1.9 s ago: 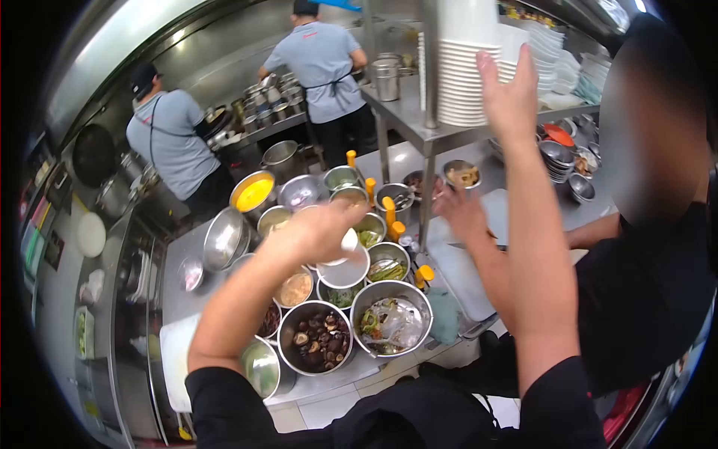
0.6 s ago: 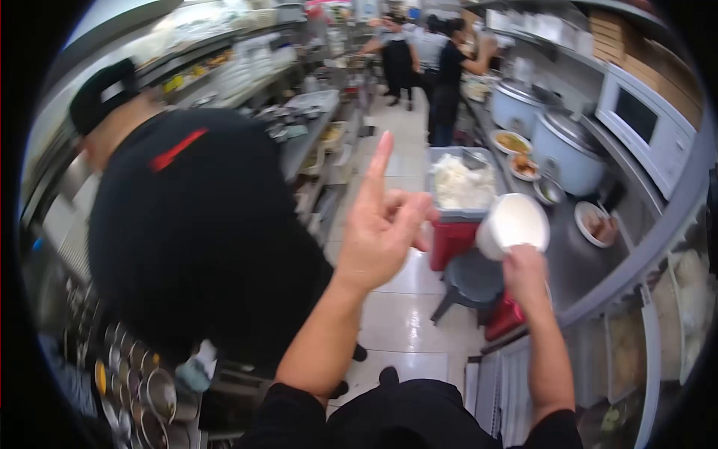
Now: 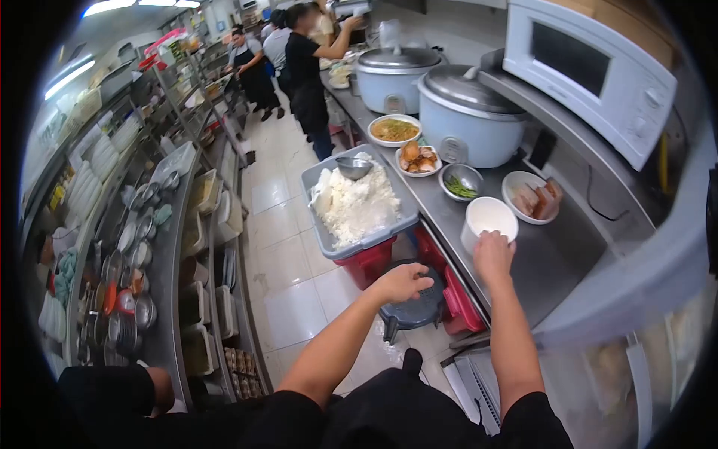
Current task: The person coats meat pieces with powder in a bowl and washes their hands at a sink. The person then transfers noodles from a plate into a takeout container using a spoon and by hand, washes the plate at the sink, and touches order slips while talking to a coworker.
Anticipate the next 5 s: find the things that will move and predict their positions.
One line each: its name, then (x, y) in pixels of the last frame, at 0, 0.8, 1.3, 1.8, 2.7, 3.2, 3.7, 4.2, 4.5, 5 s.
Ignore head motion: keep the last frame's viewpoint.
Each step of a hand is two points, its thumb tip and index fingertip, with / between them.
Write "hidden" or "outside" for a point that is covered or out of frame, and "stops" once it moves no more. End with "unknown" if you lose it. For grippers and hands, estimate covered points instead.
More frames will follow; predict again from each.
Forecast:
white paper takeout container: (489, 224) (495, 215) (498, 210) stops
left hand: (429, 283)/(423, 271) (219, 284)/(223, 287) (271, 237)/(274, 241) (303, 139)/(305, 143) (359, 76)/(361, 74) (367, 83)/(372, 78) (364, 80)/(368, 76) (335, 109)/(337, 110) (308, 165)/(309, 168) (313, 191)/(315, 192)
right hand: (482, 244)/(484, 244) (304, 225)/(299, 217) (280, 220)/(290, 219) (335, 178)/(344, 178) (339, 172)/(346, 177) (336, 174)/(344, 181) (354, 160)/(360, 166) (375, 178)/(374, 187) (331, 192)/(332, 200) (315, 204)/(321, 214)

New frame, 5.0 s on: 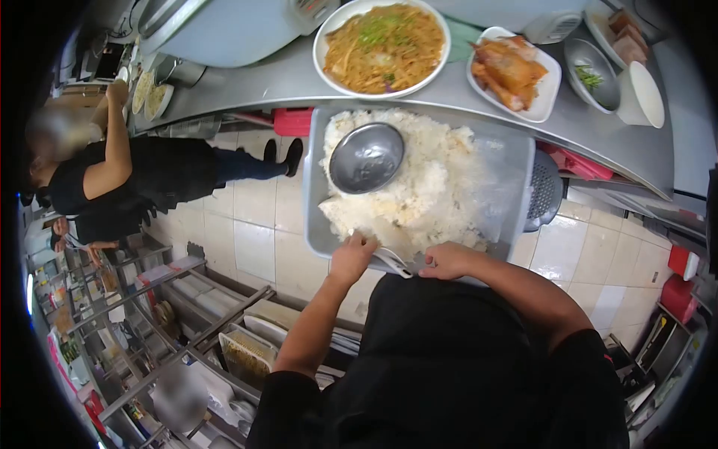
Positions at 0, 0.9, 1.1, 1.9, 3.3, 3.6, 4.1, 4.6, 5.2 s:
white paper takeout container: (641, 97) (641, 97) (641, 97) (641, 97) (641, 97) (668, 126) (679, 118) stops
white plate of noodles: (381, 47) (381, 47) (381, 47) (366, 80) (641, 136) (655, 125) (659, 131) (659, 131) (649, 126)
white serving spoon: (379, 254) (449, 205) (375, 182) (269, 121) (589, 125) (595, 112) (626, 130) (613, 124) (607, 127)
left hand: (369, 253)/(371, 248) (442, 217)/(447, 227) (377, 206)/(373, 211) (313, 137)/(317, 134) (622, 149)/(613, 150) (632, 141)/(620, 138) (659, 160)/(651, 149) (642, 143)/(632, 137) (636, 146)/(625, 136)
right hand: (421, 273)/(433, 266) (466, 195)/(470, 185) (480, 203)/(487, 180) (648, 137)/(659, 134) (671, 92)/(673, 85) (681, 125)/(678, 124) (692, 126)/(693, 120) (669, 165)/(669, 153) (658, 158)/(660, 142)

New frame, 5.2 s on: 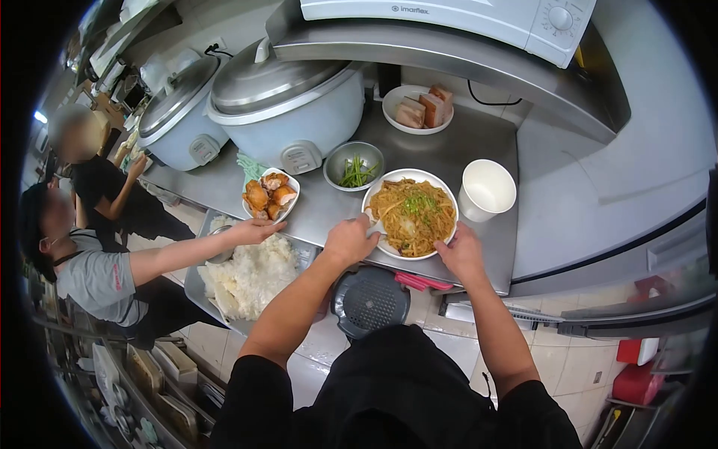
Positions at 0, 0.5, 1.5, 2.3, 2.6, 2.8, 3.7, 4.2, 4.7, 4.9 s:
white paper takeout container: (487, 190) (487, 190) (482, 199) (461, 192) (476, 200) (486, 204) (487, 216) (485, 211) (479, 207) (475, 206)
white serving spoon: (375, 228) (374, 227) (373, 213) (437, 184) (424, 170) (379, 189) (387, 229) (382, 225) (424, 188) (449, 187)
left hand: (377, 236)/(364, 229) (378, 233)/(366, 226) (376, 221)/(365, 209) (429, 194)/(427, 181) (392, 187)/(397, 182) (364, 205)/(366, 202) (391, 235)/(385, 227) (384, 233)/(378, 224) (418, 200)/(416, 185) (432, 198)/(441, 191)
right hand: (438, 245)/(451, 227) (479, 224)/(498, 208) (480, 235)/(497, 226) (462, 230)/(479, 219) (476, 231)/(492, 222) (484, 235)/(500, 227) (485, 245)/(500, 240) (482, 243)/(499, 236) (477, 239)/(493, 232) (475, 237)/(491, 229)

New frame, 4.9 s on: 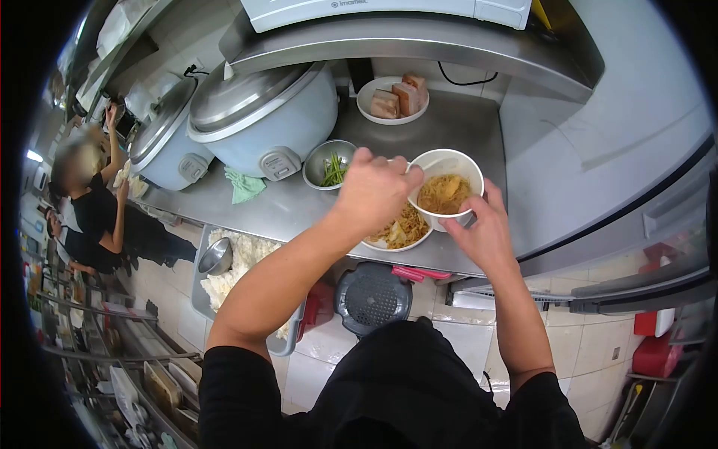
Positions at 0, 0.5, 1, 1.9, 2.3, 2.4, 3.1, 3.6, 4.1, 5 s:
white paper takeout container: (445, 187) (469, 201) (465, 200) (460, 189) (449, 185) (442, 187) (467, 198) (464, 201) (460, 189) (442, 181)
white serving spoon: (412, 172) (353, 189) (371, 203) (354, 196) (379, 175) (409, 173) (355, 195) (371, 222) (351, 213) (416, 174)
left hand: (395, 185)/(405, 177) (341, 204)/(342, 195) (368, 212)/(367, 201) (350, 204)/(348, 195) (371, 187)/(371, 173) (387, 190)/(391, 179) (335, 212)/(336, 212) (373, 227)/(370, 218) (355, 217)/(353, 208) (394, 183)/(401, 175)
right hand: (450, 220)/(466, 210) (469, 230)/(486, 222) (464, 229)/(480, 221) (461, 222)/(478, 213) (451, 222)/(468, 211) (446, 223)/(463, 213) (467, 230)/(485, 223) (464, 231)/(481, 223) (462, 221)/(480, 212) (448, 212)/(465, 203)

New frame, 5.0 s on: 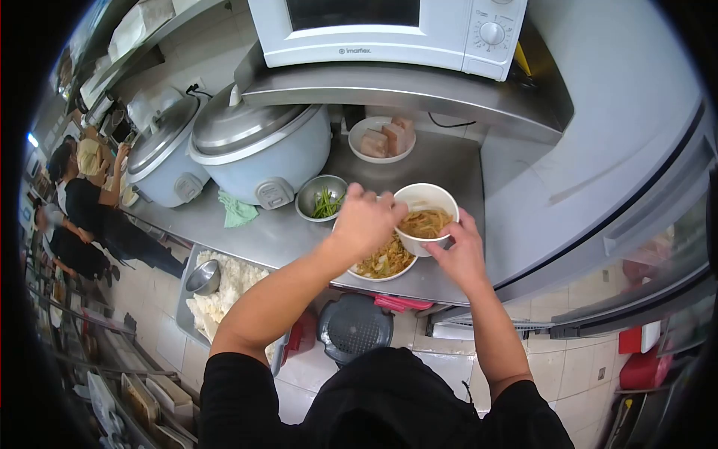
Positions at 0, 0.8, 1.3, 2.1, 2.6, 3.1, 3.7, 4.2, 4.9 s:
white paper takeout container: (425, 217) (444, 211) (444, 211) (445, 213) (439, 201) (408, 206) (410, 195) (390, 192) (395, 200)
white serving spoon: (403, 210) (353, 232) (367, 233) (355, 234) (333, 222) (391, 198) (371, 236) (381, 247) (376, 199)
left hand: (383, 217)/(390, 210) (342, 239)/(341, 228) (362, 243)/(365, 228) (350, 246)/(352, 231) (326, 233)/(330, 217) (368, 205)/(373, 196) (335, 249)/(343, 235) (351, 263)/(356, 246) (342, 213)/(348, 199)
right hand: (430, 244)/(445, 236) (449, 249)/(465, 241) (414, 252)/(418, 242) (449, 233)/(459, 228) (445, 229)/(455, 225) (421, 235)/(430, 231) (424, 221)/(432, 218) (402, 218)/(410, 215) (408, 221)/(418, 217)

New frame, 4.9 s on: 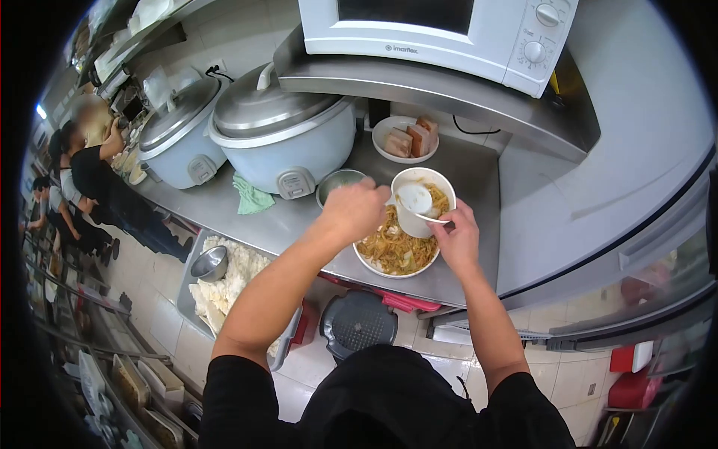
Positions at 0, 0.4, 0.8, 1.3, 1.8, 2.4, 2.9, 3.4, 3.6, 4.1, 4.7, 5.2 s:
white paper takeout container: (422, 201) (472, 207) (468, 220) stops
white serving spoon: (409, 199) (363, 217) (379, 252) (381, 238) (380, 220) (455, 210) (380, 202) (364, 213) (353, 232) (382, 244) (364, 239) (347, 237)
left hand: (375, 209)/(381, 196) (346, 224)/(347, 220) (372, 259)/(377, 247) (379, 246)/(380, 233) (362, 239)/(363, 225) (436, 216)/(441, 212) (362, 223)/(369, 210) (344, 231)/(355, 218) (344, 243)/(349, 229) (379, 249)/(385, 237) (362, 246)/(367, 232) (344, 246)/(346, 232)
right hand: (435, 223)/(445, 220) (475, 229)/(484, 228) (467, 245)/(477, 242) (465, 247)/(475, 244) (464, 249)/(474, 247) (472, 256)/(488, 245) (419, 265)/(437, 244) (424, 264)/(436, 245) (423, 266)/(434, 245) (422, 265)/(431, 247) (406, 244)/(411, 229) (466, 250)/(482, 236)

